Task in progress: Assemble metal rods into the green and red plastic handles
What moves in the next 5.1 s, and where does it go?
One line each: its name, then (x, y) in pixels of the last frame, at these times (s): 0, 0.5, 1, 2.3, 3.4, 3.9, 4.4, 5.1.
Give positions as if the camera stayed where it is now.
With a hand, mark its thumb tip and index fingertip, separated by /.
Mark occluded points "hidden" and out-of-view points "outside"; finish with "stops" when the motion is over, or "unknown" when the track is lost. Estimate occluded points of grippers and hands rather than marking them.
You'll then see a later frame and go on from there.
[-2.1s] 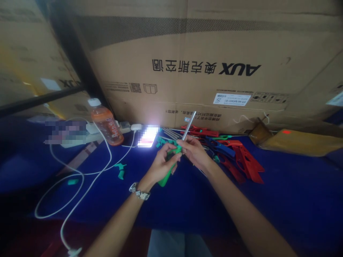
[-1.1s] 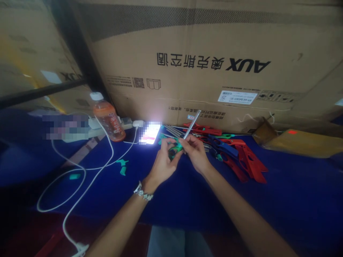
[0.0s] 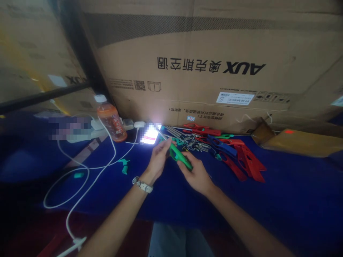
green lighter with metal rod: (176, 152) (183, 154) (176, 163) (194, 144) (194, 127) (212, 123) (229, 130) (228, 132)
left hand: (171, 138)/(174, 144) (160, 135)/(160, 140) (175, 169)/(180, 163) (181, 143)/(189, 135) (187, 128)/(189, 126) (205, 122)/(203, 123) unknown
right hand: (178, 162)/(176, 158) (186, 164)/(185, 163) (181, 167)/(180, 157) (205, 142)/(203, 145) (206, 132)/(205, 127) (224, 131)/(223, 122) (244, 137)/(242, 131) (240, 137)/(239, 128)

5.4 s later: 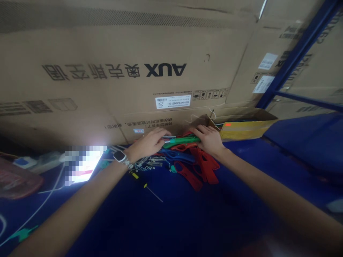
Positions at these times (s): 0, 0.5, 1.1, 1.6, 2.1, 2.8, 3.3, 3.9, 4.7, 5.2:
green lighter with metal rod: (178, 141) (165, 151) (181, 140) (181, 137) (180, 138) stops
red lighter with metal rod: hidden (169, 141) (148, 132) (149, 134) (150, 145) (138, 172) (132, 168) (113, 182) (111, 181) (119, 175)
left hand: (163, 139)/(172, 137) (170, 146)/(169, 146) (146, 138)/(146, 143) (145, 141)/(147, 143) (142, 150)/(143, 158) (133, 172)/(135, 178) (115, 166)/(112, 168) (119, 167)/(124, 169) (124, 173)/(133, 175) (130, 183)/(135, 167)
right hand: (194, 141)/(189, 130) (181, 146)/(174, 133) (194, 143)/(192, 136) (197, 139)/(191, 134) (180, 152)/(170, 143) (162, 157)/(163, 161) (154, 166)/(155, 172) (121, 203)/(130, 197) (124, 154)/(133, 155) (132, 164)/(140, 162)

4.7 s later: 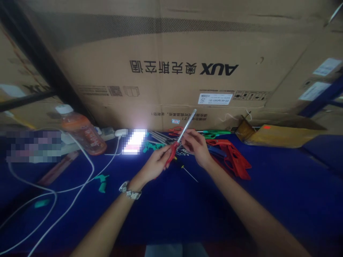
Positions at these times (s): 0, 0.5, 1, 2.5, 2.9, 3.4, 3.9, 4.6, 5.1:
red lighter with metal rod: (174, 148) (174, 148) (168, 151) (163, 169) stops
black and yellow screwdriver: (181, 166) (181, 166) (184, 164) (149, 153) (152, 154) (152, 153) (148, 154) (142, 157) (153, 153)
left hand: (174, 148)/(176, 153) (177, 157)/(176, 147) (169, 161)/(167, 152) (156, 177)/(155, 170) (156, 178)/(156, 169) (155, 177)/(157, 169) (156, 177)/(155, 171) stops
right hand: (181, 132)/(181, 135) (181, 143)/(183, 144) (180, 168)/(186, 169) (144, 157)/(148, 155) (147, 160)/(148, 157) (140, 158)/(156, 157) (142, 160)/(141, 161) (138, 161)/(145, 163) (141, 155)/(147, 155)

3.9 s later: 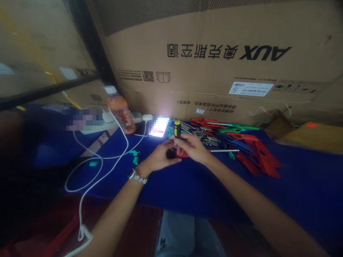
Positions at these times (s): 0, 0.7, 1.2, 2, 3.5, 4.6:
right hand: (173, 141)/(170, 143) (171, 140)/(175, 144) (173, 136)/(176, 137) (175, 146)/(180, 142) (176, 146)/(182, 148) (176, 146)/(177, 148)

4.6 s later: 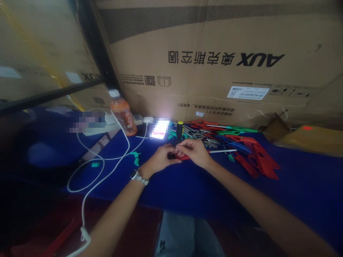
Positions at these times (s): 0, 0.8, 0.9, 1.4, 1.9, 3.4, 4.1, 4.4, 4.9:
left hand: (181, 162)/(180, 158) (181, 162)/(181, 157) (181, 162)/(181, 157) (181, 162)/(181, 157) (182, 161)/(181, 158) (175, 154)/(176, 155) (177, 162)/(179, 156) stops

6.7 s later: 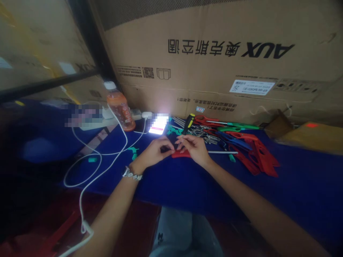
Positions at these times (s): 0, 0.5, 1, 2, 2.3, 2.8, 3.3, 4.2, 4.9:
red lighter with metal rod: (186, 154) (186, 154) (186, 154) (202, 152) (199, 143) (192, 121) (196, 125) (197, 135) (198, 136)
black and yellow screwdriver: (185, 131) (184, 131) (183, 132) (224, 147) (229, 148) (203, 153) hidden hidden hidden
left hand: (175, 152)/(175, 152) (174, 152)/(175, 153) (174, 144)/(173, 145) (202, 160)/(200, 149) (199, 150)/(198, 143) (194, 125)/(191, 122) (195, 121)/(196, 124) (193, 124)/(192, 126) (194, 125)/(190, 127)
right hand: (179, 139)/(177, 139) (177, 139)/(175, 140) (177, 141)/(175, 142) (222, 153)/(220, 155) (227, 156)/(225, 158) (207, 160)/(207, 161) (194, 135)/(197, 128) (195, 147)/(197, 135) (199, 145)/(199, 137)

